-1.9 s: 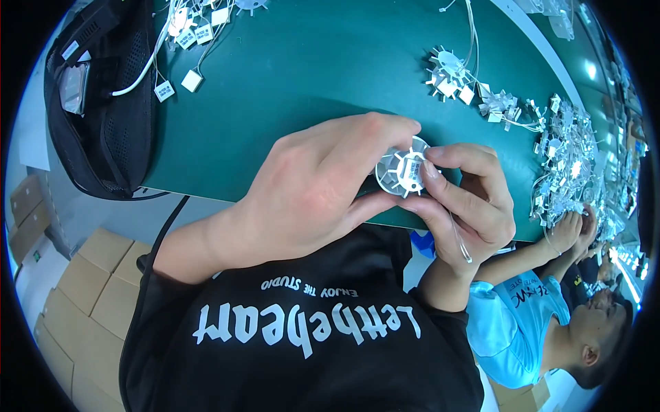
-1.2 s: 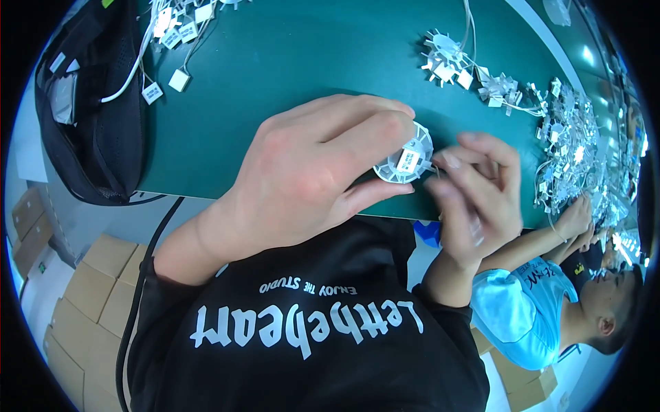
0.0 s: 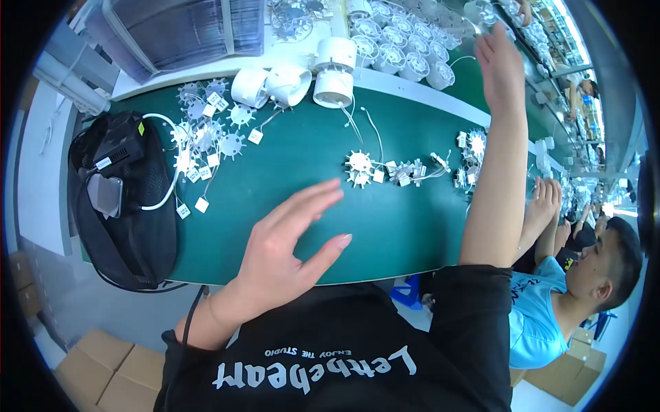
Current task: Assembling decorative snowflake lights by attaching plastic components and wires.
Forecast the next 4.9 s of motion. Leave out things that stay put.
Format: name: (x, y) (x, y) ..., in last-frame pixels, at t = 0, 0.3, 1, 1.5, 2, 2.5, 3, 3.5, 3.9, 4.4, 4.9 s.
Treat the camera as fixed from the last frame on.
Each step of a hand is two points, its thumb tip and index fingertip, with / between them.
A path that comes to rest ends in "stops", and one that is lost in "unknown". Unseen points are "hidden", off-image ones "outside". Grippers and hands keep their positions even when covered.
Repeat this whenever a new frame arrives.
white round plastic housing: (441, 75) (435, 75) (344, 243) (338, 237) (341, 234) (340, 231) (340, 231) (340, 231) (348, 242) stops
spoked metal plate with wired white block: hidden hidden hidden hidden (364, 160) (349, 192) (329, 228) (394, 252) (355, 241) (353, 243) (352, 245)
left hand: (338, 235)/(336, 192) (330, 248)/(334, 219) (335, 271)/(349, 223) (328, 253)/(347, 216) (343, 254)/(350, 211) (353, 221)/(352, 182) (324, 234)/(301, 176) (326, 252)/(329, 208) (350, 259)/(348, 206) (346, 262)/(343, 227) (344, 260)/(344, 227)
right hand: (509, 34)/(491, 25) (424, 86)/(444, 76) (357, 266)/(364, 228) (360, 289)/(360, 274) (370, 146)/(369, 128) (404, 157)/(385, 144) (365, 230)/(374, 189) (368, 277)/(395, 244) (349, 269)/(366, 238) (356, 264)/(365, 236) (354, 267)/(362, 240)

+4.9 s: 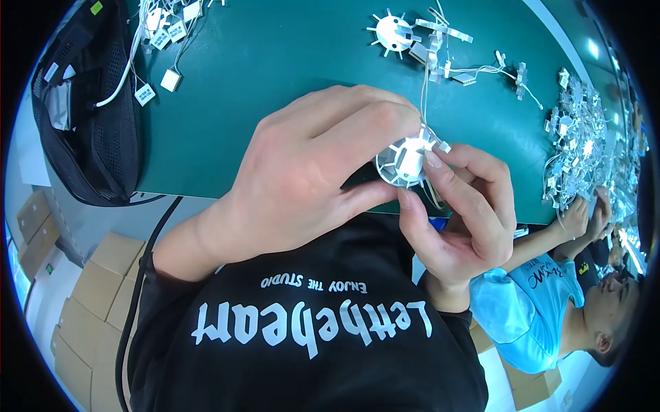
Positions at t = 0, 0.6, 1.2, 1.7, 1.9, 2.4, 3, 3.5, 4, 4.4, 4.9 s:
white round plastic housing: (403, 159) (399, 149) (466, 176) hidden hidden hidden hidden hidden hidden hidden hidden
spoked metal plate with wired white block: (408, 159) (402, 153) (461, 211) hidden hidden hidden hidden hidden hidden hidden hidden
white round plastic housing: hidden hidden hidden hidden hidden hidden hidden hidden hidden (375, 168) (357, 161)
left hand: (389, 177)/(407, 128) (388, 180)/(406, 128) (439, 232)/(474, 134) (392, 141)/(403, 66) (374, 150)/(383, 86) (376, 152)/(388, 94) (386, 133)/(394, 76) (399, 153)/(427, 89) (393, 141)/(420, 74) (377, 186)/(402, 137) (369, 189)/(386, 140)
right hand: (401, 192)/(428, 156) (434, 169)/(449, 154) (465, 223)/(502, 144) unknown

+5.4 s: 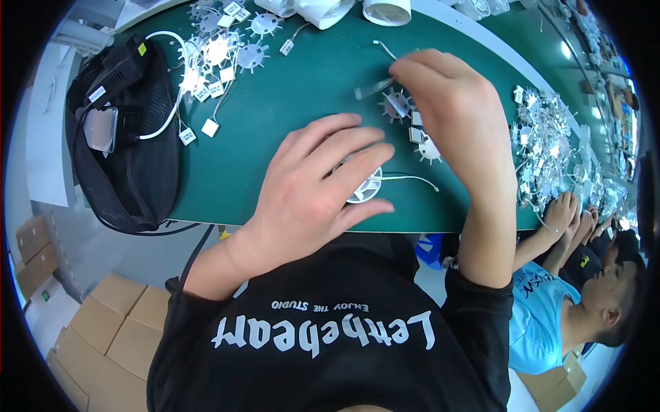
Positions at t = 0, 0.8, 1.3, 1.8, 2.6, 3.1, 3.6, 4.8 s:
white round plastic housing: (360, 180) (343, 198) (360, 176) (364, 189) (363, 187) (388, 185) hidden hidden
spoked metal plate with wired white block: (414, 111) (403, 195) (374, 180) (373, 191) (368, 189) (380, 210) hidden hidden
white round plastic housing: (387, 9) (387, 9) (387, 9) (387, 9) (387, 9) (387, 9) (387, 9) (364, 185)
left hand: (380, 202)/(381, 155) (388, 214)/(388, 188) (358, 202)/(349, 146) (362, 220)/(362, 168) (360, 219)/(357, 177) (374, 229)/(372, 148) (375, 193)/(386, 144) (363, 207)/(376, 144)
right hand: (420, 87)/(408, 72) (413, 232)/(439, 185) (375, 206)/(383, 168) (376, 214)/(383, 179) (395, 207)/(399, 191) (402, 215)/(406, 152) unknown

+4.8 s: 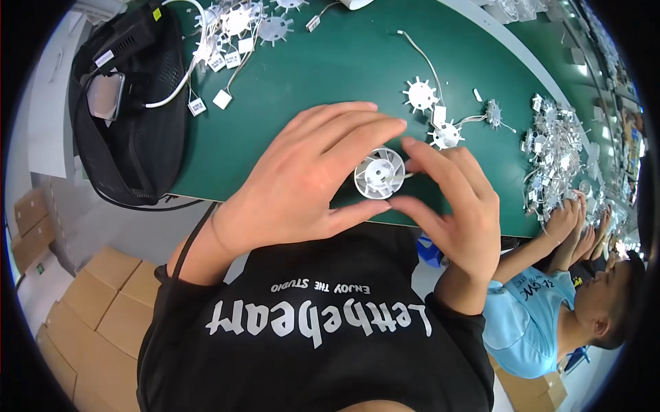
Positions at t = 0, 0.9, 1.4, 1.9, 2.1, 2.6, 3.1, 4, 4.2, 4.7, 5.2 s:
white round plastic housing: (379, 173) (374, 159) (375, 159) (363, 157) (367, 155) (367, 155) (367, 155) (376, 163) stops
spoked metal plate with wired white block: (447, 136) (447, 136) (447, 136) (447, 136) (456, 132) (465, 159) (424, 186) (378, 167) (380, 159) stops
loose wire with white block: (429, 64) (429, 64) (481, 74) (410, 15) stops
left hand: (376, 196)/(397, 133) (376, 187)/(387, 133) (379, 186)/(388, 131) (369, 185)/(379, 127) (385, 185)/(397, 113) (446, 159)/(450, 128) (416, 216)/(439, 125) (367, 187)/(376, 145) (368, 190)/(375, 144) (365, 188)/(373, 144) (371, 186)/(373, 147)
right hand: (399, 197)/(404, 144) (459, 116)/(475, 91) (506, 42)/(502, 30) (445, 157)/(454, 116) (441, 157)/(460, 117) (412, 183)/(465, 187) (402, 221)/(431, 190) (371, 202)/(398, 153) (372, 199)/(400, 154) (370, 204)/(390, 161) (392, 188)/(397, 164)

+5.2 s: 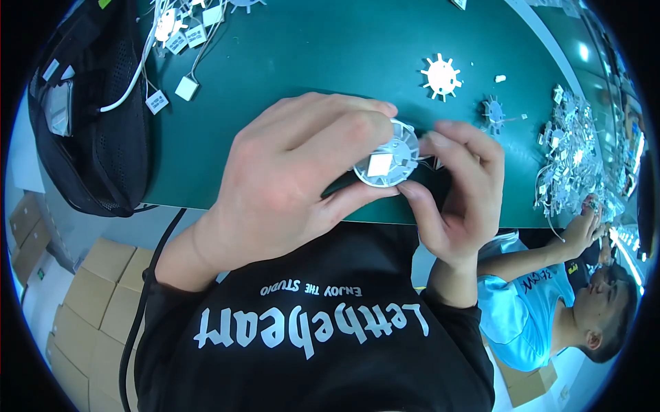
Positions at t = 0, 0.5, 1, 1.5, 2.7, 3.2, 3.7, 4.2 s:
white round plastic housing: (387, 153) (439, 169) (489, 81) hidden hidden hidden hidden hidden
spoked metal plate with wired white block: (387, 157) (434, 201) (512, 101) hidden hidden hidden hidden hidden
white round plastic housing: outside outside outside outside (372, 157) (360, 160) (352, 214) (410, 135)
spoked metal plate with wired white block: (493, 113) (493, 113) (493, 113) (493, 113) (493, 113) (493, 113) (494, 120) (571, 150)
left hand: (376, 180)/(383, 139) (399, 187)/(437, 168) (472, 115)/(423, 4) (373, 192)/(385, 120) (349, 177)/(380, 117) (345, 180)/(374, 128) (335, 220)/(368, 177) (438, 214)/(515, 83)
right hand: (401, 183)/(410, 157) (433, 185)/(444, 129) (522, 143)/(517, 36) unknown

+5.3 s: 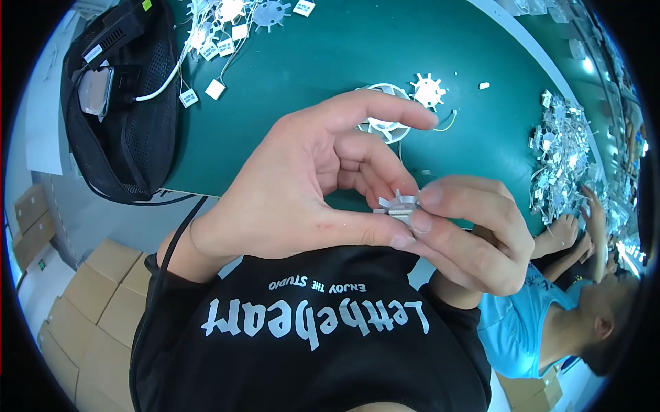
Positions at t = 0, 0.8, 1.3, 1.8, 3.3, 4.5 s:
white round plastic housing: (385, 113) (390, 139) (390, 139) (388, 133) hidden hidden
spoked metal plate with wired white block: (400, 209) (395, 136) (395, 137) (391, 133) hidden hidden
left hand: (401, 247)/(424, 120) (380, 168)/(382, 118) (385, 166)/(389, 120) (385, 167)/(384, 118) (368, 181)/(396, 126) (334, 140)/(315, 72)
right hand: (391, 256)/(416, 220) (388, 179)/(408, 135) (396, 172)/(405, 139) (418, 163)/(425, 135) unknown

